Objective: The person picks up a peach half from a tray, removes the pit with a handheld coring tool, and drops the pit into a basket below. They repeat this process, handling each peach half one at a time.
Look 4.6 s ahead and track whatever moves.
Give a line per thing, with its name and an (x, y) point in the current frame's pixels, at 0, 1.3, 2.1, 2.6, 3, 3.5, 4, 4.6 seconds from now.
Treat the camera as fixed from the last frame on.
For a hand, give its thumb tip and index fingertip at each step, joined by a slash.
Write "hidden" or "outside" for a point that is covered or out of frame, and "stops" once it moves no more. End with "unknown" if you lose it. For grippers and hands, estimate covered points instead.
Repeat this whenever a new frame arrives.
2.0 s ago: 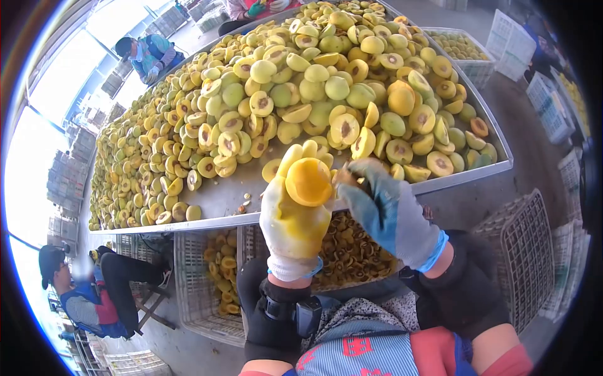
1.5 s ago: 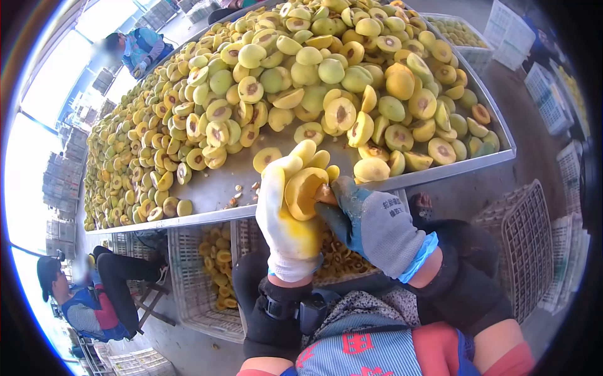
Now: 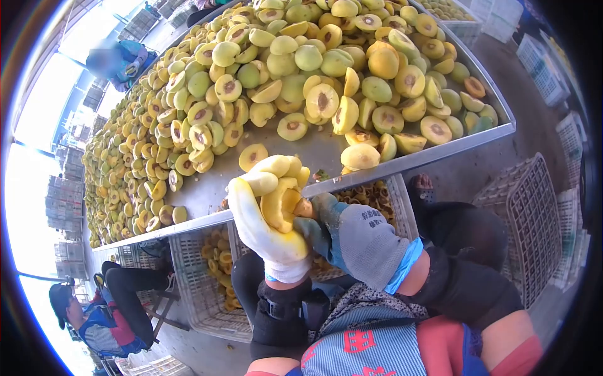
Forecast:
wooden-handled loop coring tool: (303, 207) (308, 203) (306, 217) (334, 179) (341, 221) (374, 276) (407, 337) hidden
orange-yellow peach half: (281, 204) (289, 193) (294, 190) (288, 185) (304, 209) (306, 255) (307, 314) (275, 286)
left hand: (232, 190)/(263, 182) (233, 173)/(280, 151) (246, 173)/(283, 152) (316, 177)/(291, 149) (293, 202)/(297, 155) unknown
right hand: (304, 231)/(307, 206) (307, 208)/(303, 234) (306, 233)/(310, 232) (345, 199)/(344, 164) (373, 244)/(361, 196) (372, 255)/(361, 201) (372, 246)/(367, 195) (411, 225)/(414, 168)

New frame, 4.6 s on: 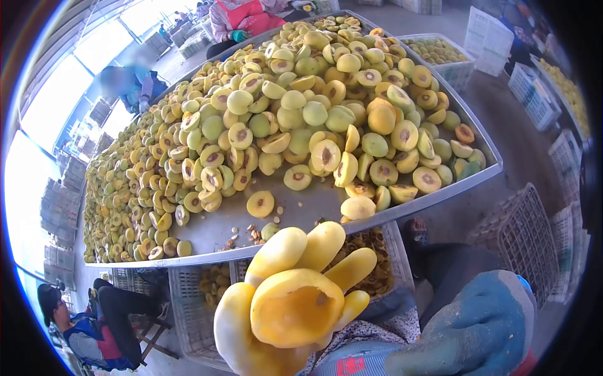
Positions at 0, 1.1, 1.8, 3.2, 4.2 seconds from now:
wooden-handled loop coring tool: hidden (393, 197) (326, 232) (327, 272) (331, 238)
yellow peach half: (260, 203) (264, 204) (305, 230) hidden hidden
greenish-yellow peach half: (298, 177) (298, 177) (298, 177) (298, 177) (315, 234)
left hand: (213, 270)/(279, 218) (264, 189)/(253, 183) (294, 214)/(300, 202) (234, 223)/(223, 218) (287, 215)/(304, 201)
right hand: (396, 264)/(399, 222) (402, 174)/(383, 198) (320, 246)/(328, 236) (329, 282)/(338, 274) (325, 255)/(332, 242)

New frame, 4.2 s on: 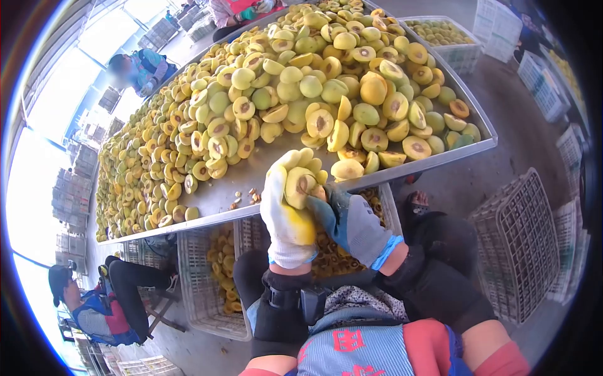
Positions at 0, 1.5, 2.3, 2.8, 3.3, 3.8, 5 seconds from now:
wooden-handled loop coring tool: (318, 193) (308, 223) (332, 184) (325, 195) (324, 202) (326, 203) (314, 211)
yellow peach half: (338, 135) (338, 135) (313, 170) (311, 184) (310, 192) (312, 192) (309, 202)
left hand: (275, 167)/(292, 158) (207, 206)/(197, 199) (318, 173)/(311, 153) (291, 167)/(306, 159) (298, 173)/(308, 166) (292, 171)/(309, 168) (294, 175)/(316, 173)
right hand: (310, 207)/(319, 198) (315, 219)/(315, 259) (327, 195)/(329, 197) (318, 204)/(318, 205) (317, 211)/(315, 210) (319, 210)/(311, 210) (318, 210)/(321, 250)

